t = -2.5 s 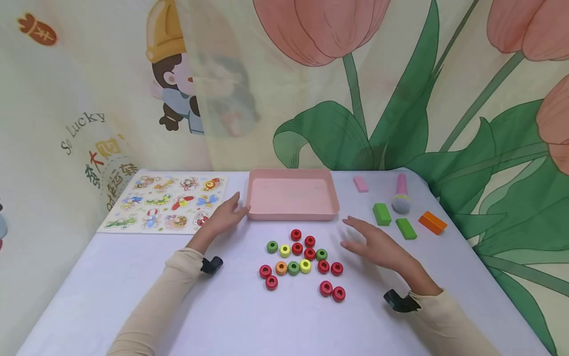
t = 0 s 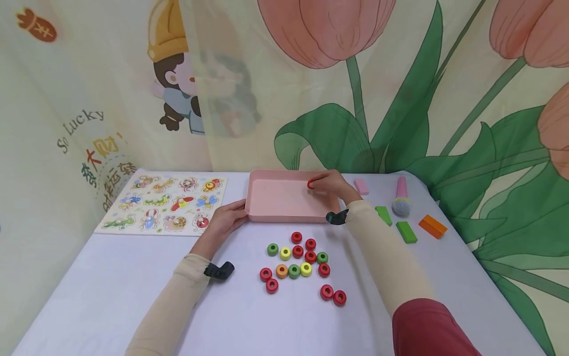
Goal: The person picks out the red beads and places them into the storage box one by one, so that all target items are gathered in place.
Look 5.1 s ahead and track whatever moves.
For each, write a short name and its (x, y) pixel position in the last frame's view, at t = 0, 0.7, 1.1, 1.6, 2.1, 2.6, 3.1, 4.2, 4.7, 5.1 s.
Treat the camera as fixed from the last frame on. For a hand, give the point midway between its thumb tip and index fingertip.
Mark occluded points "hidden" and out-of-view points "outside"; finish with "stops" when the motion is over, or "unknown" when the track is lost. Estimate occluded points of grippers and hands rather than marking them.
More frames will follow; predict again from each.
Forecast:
red bead: (340, 298) (340, 298) (340, 298) (340, 298) (340, 298) (340, 298) (341, 289) (299, 180) (294, 186) (293, 190)
right hand: (309, 184) (306, 188) (308, 184) (323, 193) (338, 252) (336, 300) (338, 291) (296, 180) (291, 186) (291, 191)

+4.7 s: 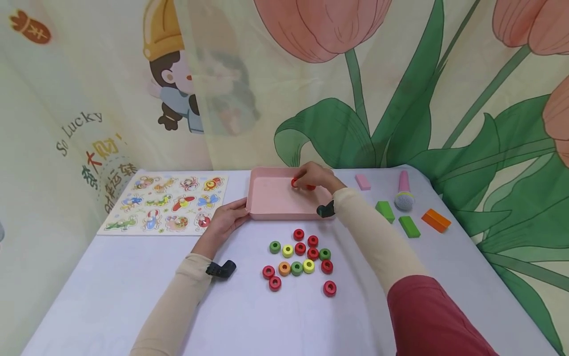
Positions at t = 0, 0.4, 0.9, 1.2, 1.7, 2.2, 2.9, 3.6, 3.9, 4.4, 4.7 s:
red bead: (330, 288) (330, 288) (330, 288) (330, 288) (330, 288) (330, 288) (330, 262) (321, 200) (315, 196) stops
right hand: (292, 184) (291, 188) (294, 184) (304, 194) (322, 241) (325, 289) (324, 264) (318, 200) (312, 197) stops

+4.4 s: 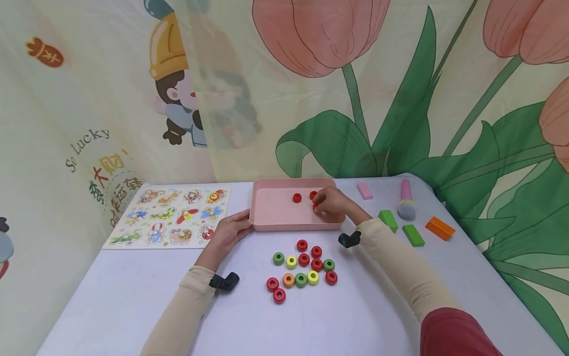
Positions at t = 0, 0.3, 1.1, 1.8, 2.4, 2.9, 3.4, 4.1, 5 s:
red bead: (332, 278) (332, 278) (332, 278) (331, 276) (327, 221) (288, 188) (281, 192) stops
right hand: (312, 208) (314, 204) (337, 258) (328, 278) (325, 223) (285, 189) (277, 194) (275, 187) (284, 291)

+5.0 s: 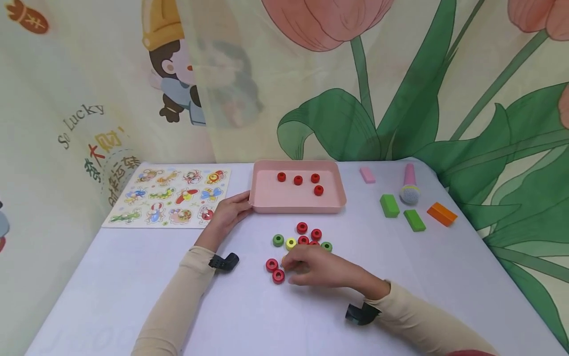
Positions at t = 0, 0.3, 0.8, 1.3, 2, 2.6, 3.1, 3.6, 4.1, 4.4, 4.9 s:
red bead: (278, 276) (278, 277) (275, 280) (277, 259) (270, 184) (266, 191) stops
right hand: (284, 276) (273, 279) (270, 285) (273, 262) (266, 184) (262, 192) (263, 185) (276, 213) (265, 266) (265, 270) (265, 271)

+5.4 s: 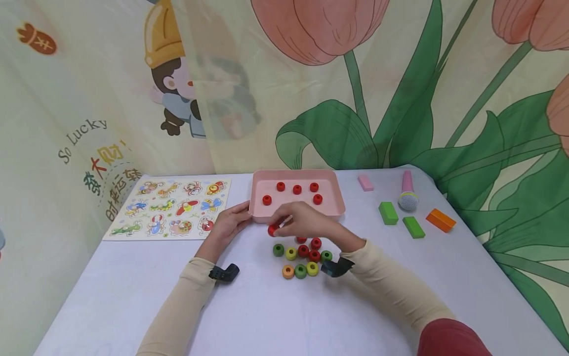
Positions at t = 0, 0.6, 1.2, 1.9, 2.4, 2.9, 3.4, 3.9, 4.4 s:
red bead: (273, 229) (263, 184) stops
red bead: (316, 243) (316, 243) (316, 243) (316, 243) (316, 243) (315, 243) (316, 241) (304, 207) (284, 196)
right hand: (270, 232) (260, 182) (259, 186) (270, 177) (299, 205) (307, 239) (310, 243) (300, 208) (280, 196)

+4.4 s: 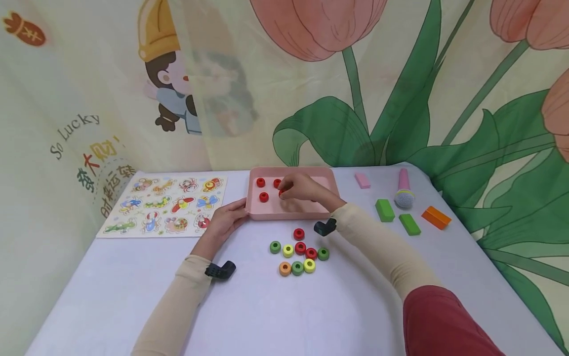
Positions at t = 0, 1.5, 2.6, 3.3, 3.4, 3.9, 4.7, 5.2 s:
red bead: (311, 253) (311, 253) (311, 208) (294, 195) stops
right hand: (277, 194) (305, 225) (309, 209) (291, 195) (290, 195) (291, 198) (308, 213) (298, 250)

